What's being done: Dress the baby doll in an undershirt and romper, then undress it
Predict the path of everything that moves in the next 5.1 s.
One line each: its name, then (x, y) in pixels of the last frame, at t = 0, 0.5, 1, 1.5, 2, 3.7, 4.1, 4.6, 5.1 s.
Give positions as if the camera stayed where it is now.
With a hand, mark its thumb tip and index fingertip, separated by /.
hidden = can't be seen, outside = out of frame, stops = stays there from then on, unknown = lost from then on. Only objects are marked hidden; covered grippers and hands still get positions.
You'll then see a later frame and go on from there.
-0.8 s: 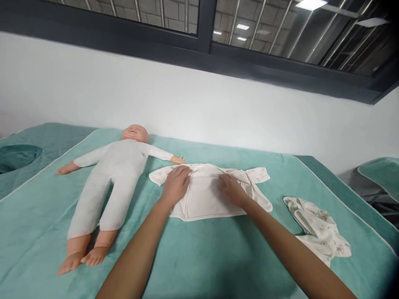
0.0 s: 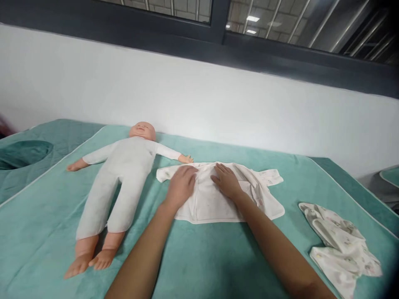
baby doll with white cloth body: (123, 169) (123, 169) (123, 169) (123, 169) (123, 169) (124, 165) (199, 180) (249, 203) (248, 207)
white baby undershirt: (216, 194) (215, 191) (216, 191) (216, 192) (221, 190) (226, 193) stops
left hand: (194, 176)/(199, 172) (198, 184)/(198, 174) (191, 188)/(203, 178) (192, 185)/(198, 175) (166, 176)/(172, 168) (104, 167)/(116, 163) (179, 188)/(180, 175) (248, 213)/(240, 203) (191, 171)/(188, 169)
right hand: (213, 176)/(213, 167) (209, 170)/(209, 160) (213, 168)/(212, 158) (210, 171)/(211, 161) (269, 174)/(275, 175) (128, 128)/(130, 130) (192, 132)/(195, 127) (247, 165)/(247, 153) (202, 195)/(201, 185)

